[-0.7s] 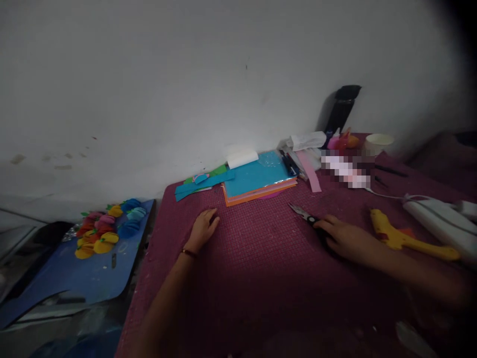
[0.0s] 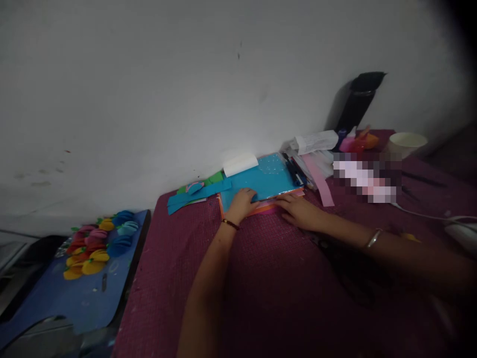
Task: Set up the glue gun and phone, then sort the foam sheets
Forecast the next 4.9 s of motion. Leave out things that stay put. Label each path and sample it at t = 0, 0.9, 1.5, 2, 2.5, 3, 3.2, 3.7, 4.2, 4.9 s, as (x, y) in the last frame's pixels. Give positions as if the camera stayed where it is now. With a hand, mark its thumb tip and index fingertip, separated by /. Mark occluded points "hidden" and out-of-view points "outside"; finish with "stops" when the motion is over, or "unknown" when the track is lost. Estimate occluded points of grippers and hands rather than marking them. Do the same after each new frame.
left hand: (260, 203)/(258, 198) (257, 196)/(258, 197) (257, 197)/(258, 199) (260, 198)/(257, 200) (256, 202)/(251, 200) (257, 204)/(253, 202) (253, 200)/(252, 202) (251, 198)/(250, 202) (238, 199)/(248, 195) (251, 206)/(250, 191)
right hand: (285, 214)/(272, 204) (283, 208)/(273, 202) (284, 205)/(274, 196) (283, 205)/(272, 196) (283, 206)/(272, 199) (282, 208)/(271, 198) (282, 208)/(271, 199) (275, 211)/(264, 200) (274, 212)/(264, 203) (279, 213)/(267, 205)

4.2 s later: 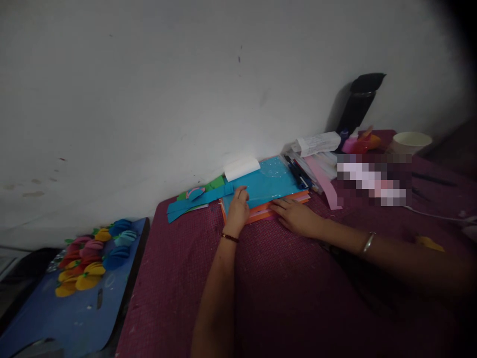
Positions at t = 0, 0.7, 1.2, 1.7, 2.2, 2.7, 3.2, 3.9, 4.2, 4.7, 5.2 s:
left hand: (241, 204)/(251, 199) (255, 210)/(253, 195) (255, 209)/(253, 195) (253, 210)/(253, 196) (253, 209)/(253, 196) (246, 212)/(250, 196) (238, 205)/(242, 192) (224, 205)/(226, 203) (238, 207)/(235, 198) (244, 221)/(241, 200) (244, 221)/(241, 202)
right hand: (279, 216)/(268, 207) (284, 217)/(271, 209) (286, 218)/(274, 210) (286, 218)/(274, 211) (286, 218)/(274, 212) (276, 215)/(264, 209) (255, 208)/(251, 206) (257, 205)/(259, 208) (260, 205)/(259, 209) (258, 212)/(258, 209) (259, 216)/(257, 211)

